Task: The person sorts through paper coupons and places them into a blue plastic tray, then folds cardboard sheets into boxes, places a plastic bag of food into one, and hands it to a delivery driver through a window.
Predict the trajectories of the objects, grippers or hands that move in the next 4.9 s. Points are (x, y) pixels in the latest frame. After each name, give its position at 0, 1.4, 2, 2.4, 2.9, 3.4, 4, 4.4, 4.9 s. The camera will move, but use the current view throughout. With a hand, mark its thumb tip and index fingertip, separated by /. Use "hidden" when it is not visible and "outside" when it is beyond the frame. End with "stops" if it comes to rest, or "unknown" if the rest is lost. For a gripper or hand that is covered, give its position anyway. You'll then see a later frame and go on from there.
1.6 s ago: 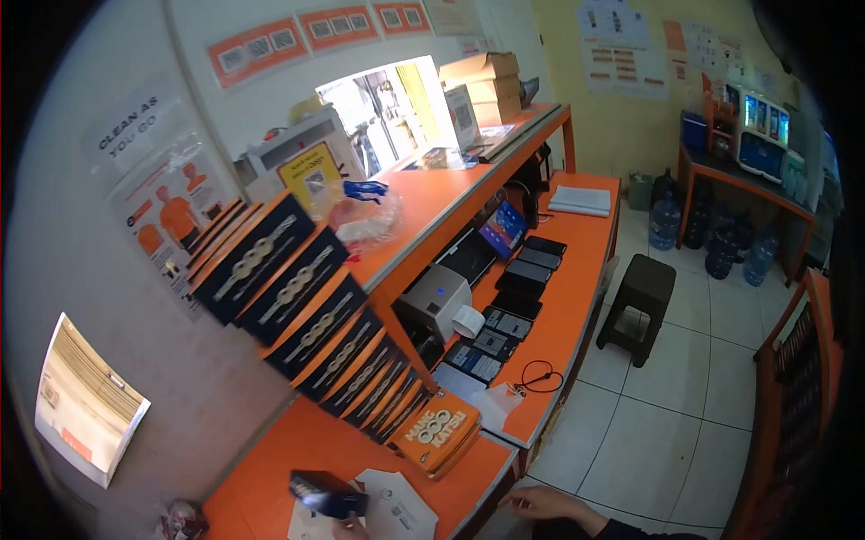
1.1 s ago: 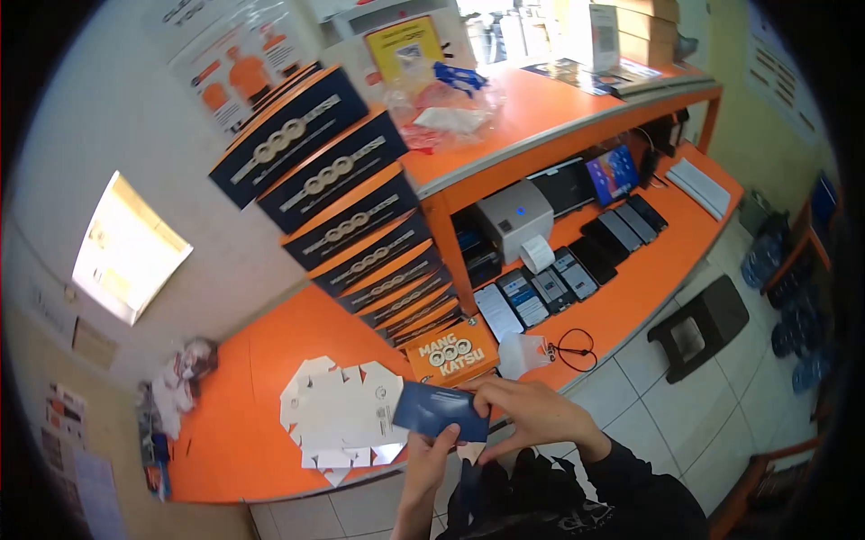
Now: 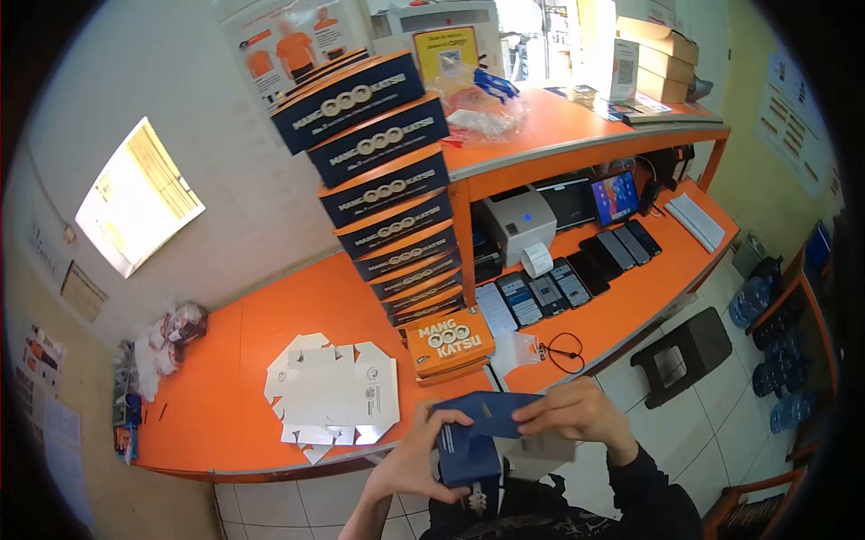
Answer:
orange and navy cardboard food box: (487, 443) (376, 476) (355, 439) (390, 374) (439, 335) (398, 334) stops
orange and navy cardboard food box: (339, 394) (339, 394) (339, 394) (339, 394) (339, 394) (330, 391) (323, 392) (325, 392) (296, 383)
left hand: (476, 487)/(466, 417) (378, 459)/(358, 420) (382, 484)/(332, 428) (389, 414)/(350, 396) (420, 355)/(404, 348) (224, 414)/(204, 410) (283, 422)/(279, 409) (299, 428)/(294, 411) (277, 416)/(267, 409)
right hand: (536, 431)/(509, 430) (370, 455)/(382, 420) (387, 499)/(376, 429) (423, 391)/(460, 336) (507, 331)/(505, 331) (321, 437)/(313, 420) (322, 440)/(317, 423) (325, 440)/(323, 431) (287, 397)/(295, 398)

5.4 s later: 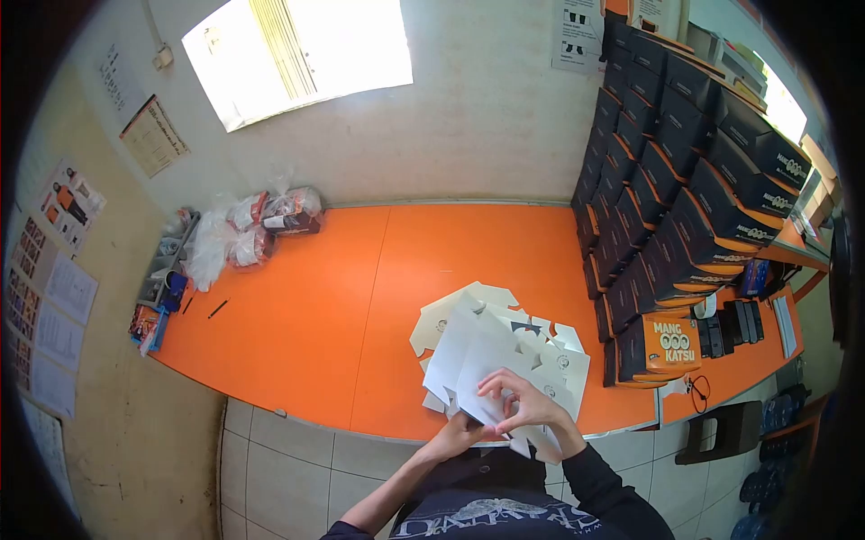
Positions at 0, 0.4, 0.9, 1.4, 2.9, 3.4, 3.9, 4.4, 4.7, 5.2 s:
orange and navy cardboard food box: (493, 378) (477, 377) (485, 398) (493, 402) (381, 458) (448, 414) (512, 447) (469, 411) (406, 408) (400, 401)
left hand: (493, 425)/(492, 407) (473, 427)/(474, 411) (489, 443)/(462, 410) (474, 471)/(476, 460) (415, 502)/(413, 469) (424, 472)/(430, 454) (469, 497)/(484, 484) (444, 438)/(440, 414) (425, 422)/(410, 400) (449, 415)/(435, 392)
right hand: (494, 428)/(484, 399) (488, 417)/(477, 402) (513, 421)/(506, 423) (496, 428)/(467, 392) (428, 437)/(448, 419) (495, 364)/(492, 359) (534, 451)/(538, 447) (502, 445)/(507, 425) (483, 412)/(489, 397) (475, 435)/(474, 417)

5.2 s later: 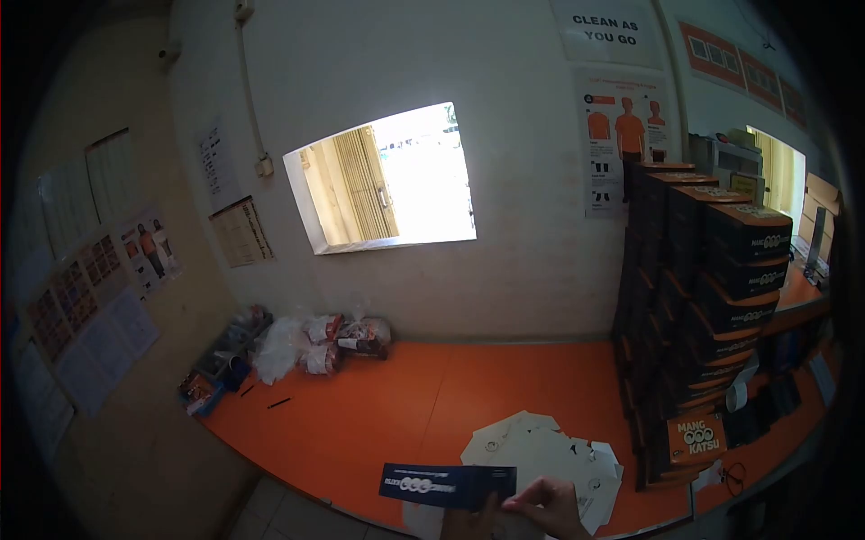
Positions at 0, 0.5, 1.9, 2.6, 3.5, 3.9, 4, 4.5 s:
orange and navy cardboard food box: (451, 490) (508, 532) (509, 487) (527, 518) (549, 501) (597, 483) (604, 476) (709, 450)
left hand: (492, 497)/(483, 478) outside/(518, 482) (470, 488)/(518, 485) (532, 527)/(524, 488) (536, 536)/(513, 482) (590, 520)/(573, 473) (596, 517)/(576, 472) (672, 463)/(646, 442)
right hand: (512, 508)/(512, 493) (559, 531)/(551, 518) (534, 514)/(536, 485) (524, 512)/(539, 480) (552, 537)/(563, 489) (588, 536)/(602, 479) (588, 530)/(611, 472) (732, 459)/(746, 423)

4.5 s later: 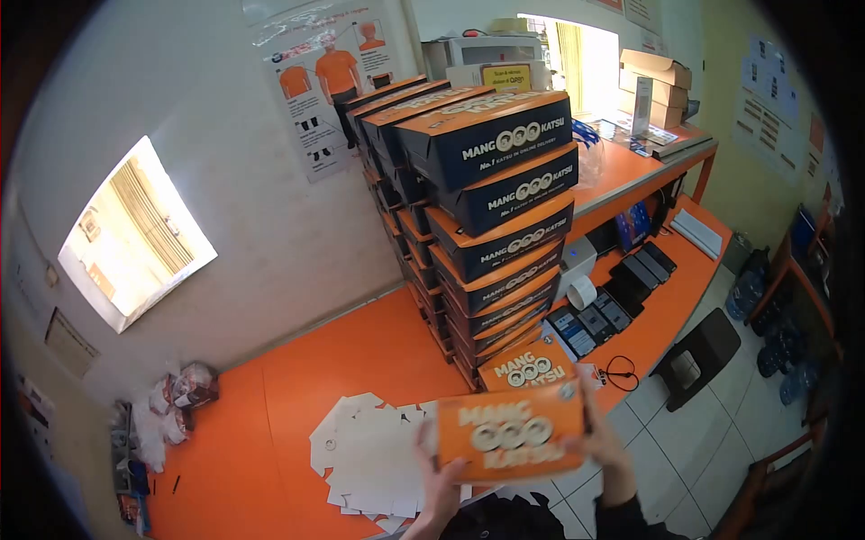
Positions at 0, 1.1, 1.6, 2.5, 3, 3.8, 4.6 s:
orange and navy cardboard food box: (511, 433) (517, 367) stops
partly folded orange and navy box sheet: (389, 459) hidden (261, 510) (232, 504) (198, 511) (166, 490) (180, 477)
clear plastic bag with navy food boxes: (195, 385) (195, 385) (195, 385) (195, 385) (195, 385) (194, 385) (227, 433)

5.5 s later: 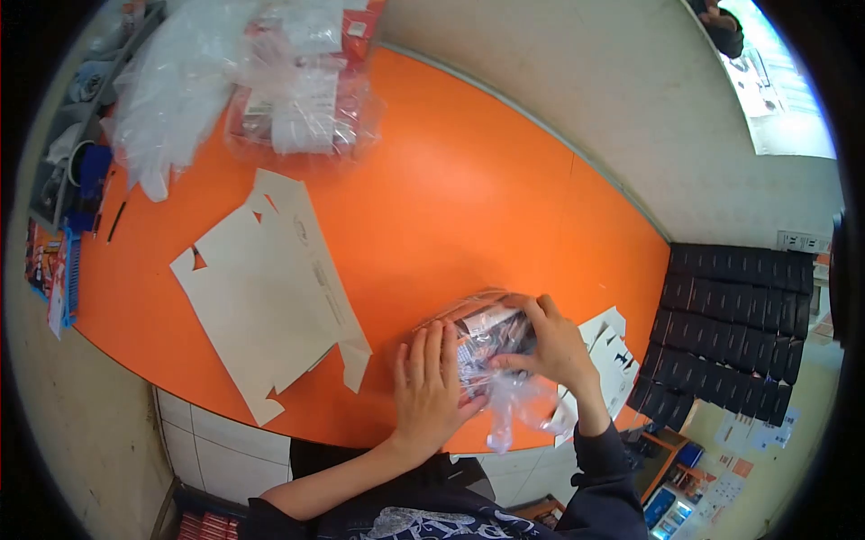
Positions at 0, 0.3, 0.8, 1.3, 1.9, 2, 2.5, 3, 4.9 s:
clear plastic bag with navy food boxes: (480, 351) (481, 363) (488, 351) (492, 345) (496, 343) (496, 345) (497, 389) (478, 383) (786, 126)
left hand: (482, 395)/(459, 335) (471, 417)/(476, 347) (474, 418)/(482, 360) (466, 421)/(494, 396) (469, 421)/(495, 399) (471, 423)/(496, 402) (543, 507)/(570, 429) unknown
right hand: (498, 366)/(512, 302) (520, 408)/(520, 344) (520, 382)/(522, 350) (517, 399)/(519, 393) (513, 400)/(519, 396) (515, 402)/(519, 398) (516, 411)/(523, 391) (485, 426)/(496, 405) (714, 190)/(742, 155)

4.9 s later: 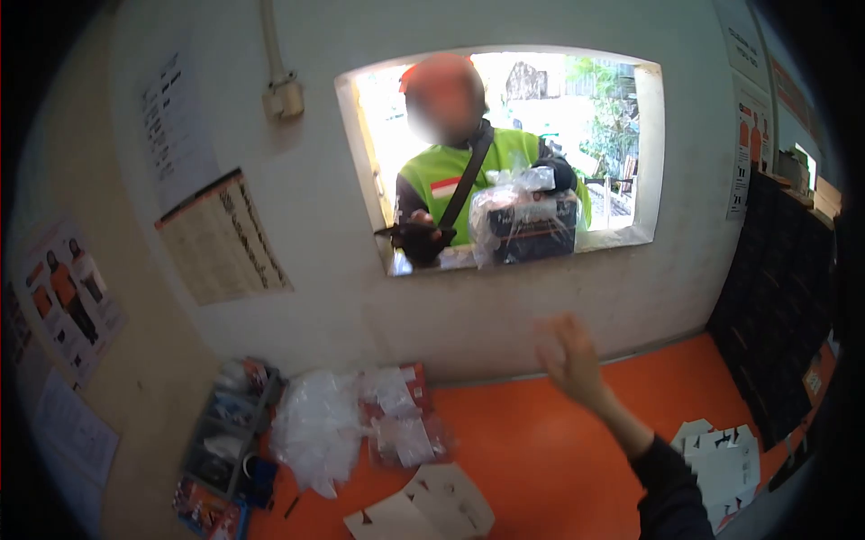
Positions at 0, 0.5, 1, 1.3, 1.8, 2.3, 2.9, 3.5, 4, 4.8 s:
partly folded orange and navy box sheet: (426, 510) outside outside outside outside outside outside outside outside outside
left hand: outside/(470, 538) outside outside outside outside (683, 539)/(663, 538) unknown
right hand: (541, 392)/(536, 373) outside outside outside outside (709, 528)/(723, 518) (732, 496)/(734, 475) (717, 507)/(699, 512) unknown

